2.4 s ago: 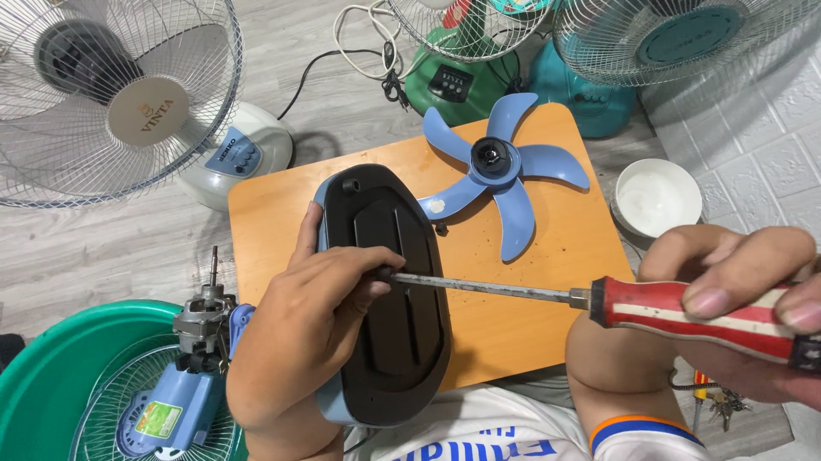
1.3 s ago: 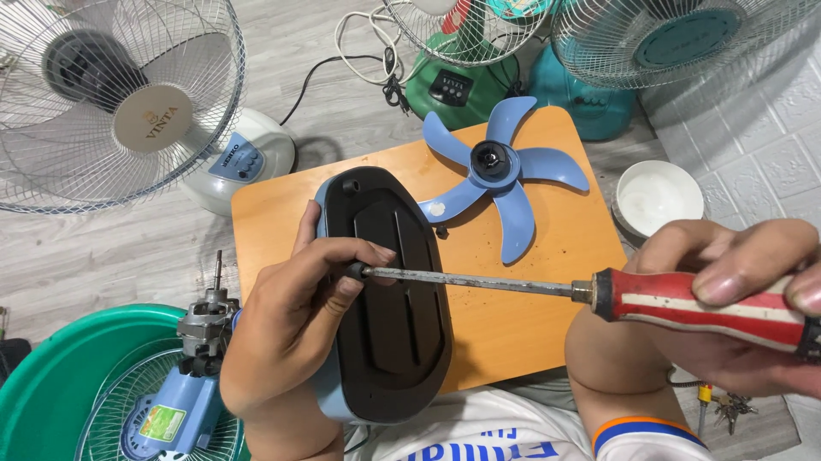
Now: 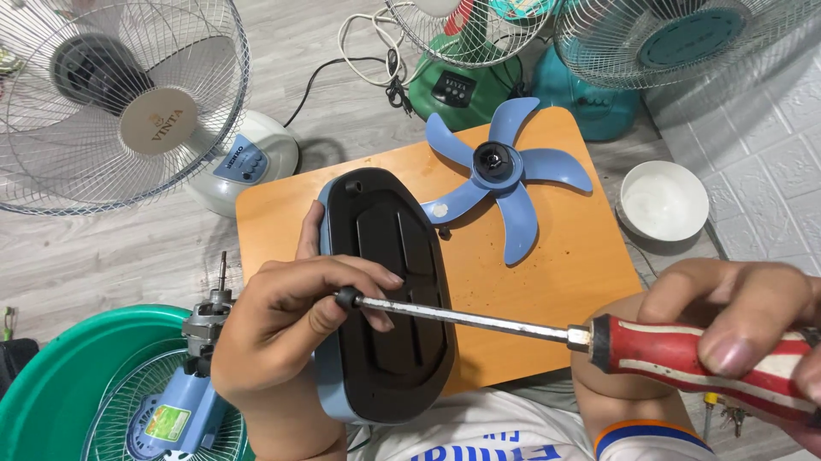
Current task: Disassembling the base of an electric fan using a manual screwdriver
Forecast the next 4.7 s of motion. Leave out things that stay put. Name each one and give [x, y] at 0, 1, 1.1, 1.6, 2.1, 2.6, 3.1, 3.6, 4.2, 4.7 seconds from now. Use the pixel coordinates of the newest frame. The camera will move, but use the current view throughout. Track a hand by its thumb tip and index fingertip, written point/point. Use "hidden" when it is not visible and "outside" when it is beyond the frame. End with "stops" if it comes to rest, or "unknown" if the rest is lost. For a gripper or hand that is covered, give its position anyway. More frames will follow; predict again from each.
flag-patterned screwdriver: [616, 344] [606, 274] [604, 262] [609, 231] [582, 277] [580, 333] [591, 339] [589, 354] [575, 344] [573, 402]
blue and black fan base with motor: [385, 295] [387, 297] [389, 298] [382, 295] [378, 272] [380, 270] [377, 272] [378, 279] [378, 287] [374, 295]
black rubber foot with screw: [348, 298] [343, 280] [344, 283] [363, 290] [420, 361] [393, 374] [399, 376] [395, 382] [383, 387] [371, 391]
left hand: [347, 303]/[369, 304] [345, 289]/[379, 284] [341, 293]/[382, 278] [278, 301]/[376, 238] [362, 255]/[383, 214] [389, 257]/[397, 223] [398, 260]/[404, 246] [391, 258]/[401, 245] [376, 254]/[393, 248] [371, 257]/[385, 250]
right hand: [783, 385]/[759, 372] [813, 349]/[805, 245] [815, 326]/[797, 217] [808, 238]/[783, 163] [709, 231]/[657, 215] [716, 337]/[693, 283] [694, 367]/[704, 292] [742, 420]/[722, 291] [691, 387]/[761, 311] outside/[751, 423]

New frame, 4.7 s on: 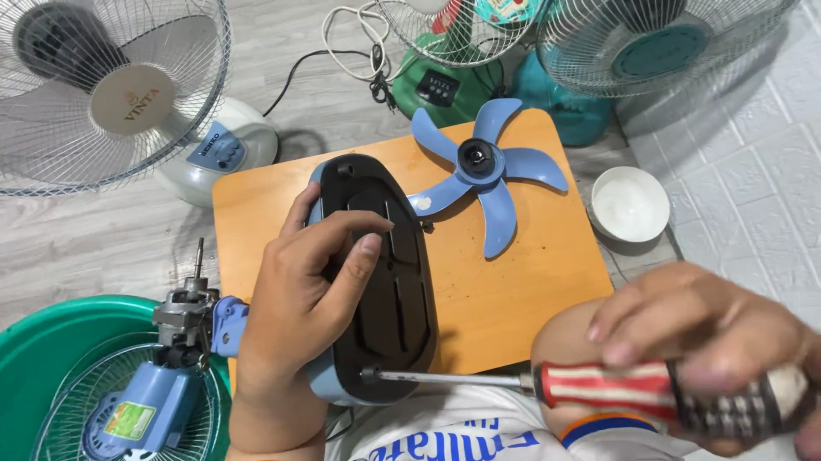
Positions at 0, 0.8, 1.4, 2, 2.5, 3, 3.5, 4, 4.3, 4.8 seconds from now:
flag-patterned screwdriver: [564, 384] [576, 374] [567, 335] [570, 364] [576, 370] [571, 362] [567, 346] [573, 361] [575, 362] [569, 353]
left hand: [375, 242]/[388, 236] [380, 243]/[391, 234] [388, 248]/[397, 236] [390, 248]/[396, 235] stops
right hand: [751, 446]/[728, 400] [707, 434]/[714, 367] [685, 364]/[690, 241] [698, 400]/[701, 336] [707, 409]/[696, 330] [747, 401]/[692, 325] [702, 416]/[689, 305] [724, 435]/[703, 333] [696, 411]/[686, 331] [696, 376]/[664, 299]

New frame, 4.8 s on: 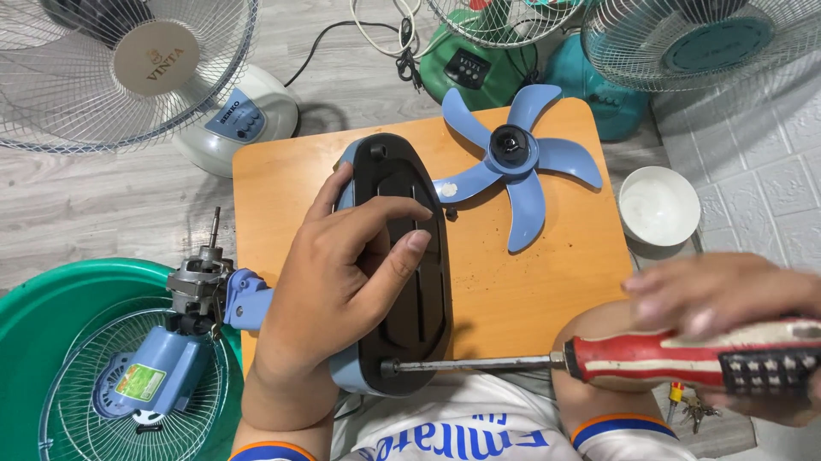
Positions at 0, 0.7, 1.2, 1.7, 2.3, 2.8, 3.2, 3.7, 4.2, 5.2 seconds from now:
flag-patterned screwdriver: [590, 360] [596, 399] [595, 413] [600, 385] [602, 385] [601, 383] [597, 394] [591, 439] [593, 404] [577, 421]
left hand: [422, 240]/[425, 226] [419, 241]/[422, 228] [422, 240]/[424, 225] [425, 243]/[428, 229] [430, 247]/[427, 199] [428, 241]/[395, 155] [421, 240]/[389, 155] [426, 238]/[399, 157] [419, 238]/[398, 158] [418, 240]/[401, 167]
right hand: [726, 395]/[700, 312] [751, 430]/[686, 373] [731, 444]/[718, 402] [747, 408]/[740, 340] [731, 376]/[710, 350] [714, 407]/[699, 341] [731, 388]/[709, 381] [692, 443]/[680, 422] [676, 365]/[639, 352] [714, 436]/[665, 394]

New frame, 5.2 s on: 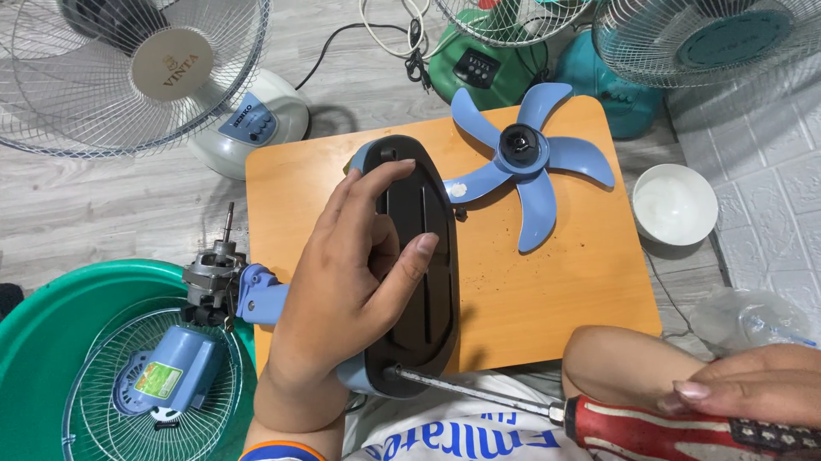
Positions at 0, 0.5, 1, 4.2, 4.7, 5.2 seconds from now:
flag-patterned screwdriver: [590, 421] [589, 417] hidden [527, 140] [499, 183] [496, 226]
blue and black fan base with motor: [400, 266] [403, 266] [405, 280] hidden hidden [367, 345]
black rubber foot with screw: [391, 371] [394, 373] [393, 389] hidden hidden hidden
left hand: [426, 238]/[408, 166] [430, 245]/[425, 184] [435, 278]/[429, 221] unknown
right hand: [733, 440]/[682, 396] [742, 420]/[695, 390] unknown

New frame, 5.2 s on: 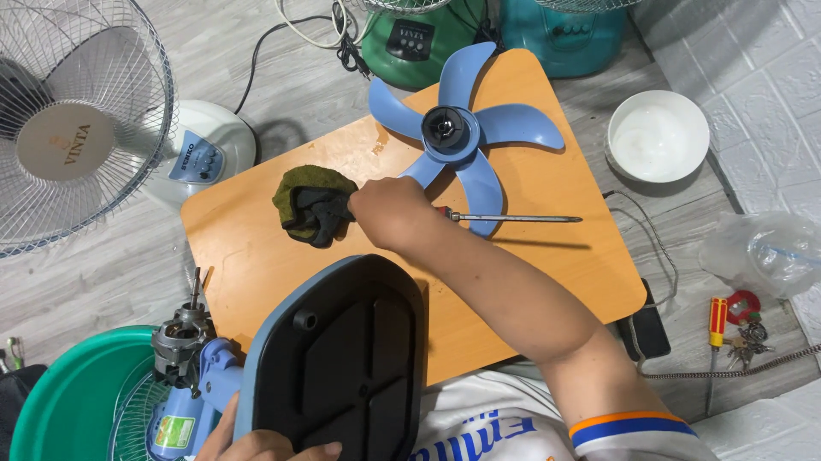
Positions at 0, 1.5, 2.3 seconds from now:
flag-patterned screwdriver: [455, 216] [426, 210] [503, 362]
blue and black fan base with motor: [339, 379] [325, 331] [315, 327]
left hand: [326, 446]/[279, 369] [327, 374]/[311, 308] [329, 398]/[316, 328]
right hand: [386, 217]/[379, 220] [419, 247]/[417, 218] [486, 372]/[483, 359]

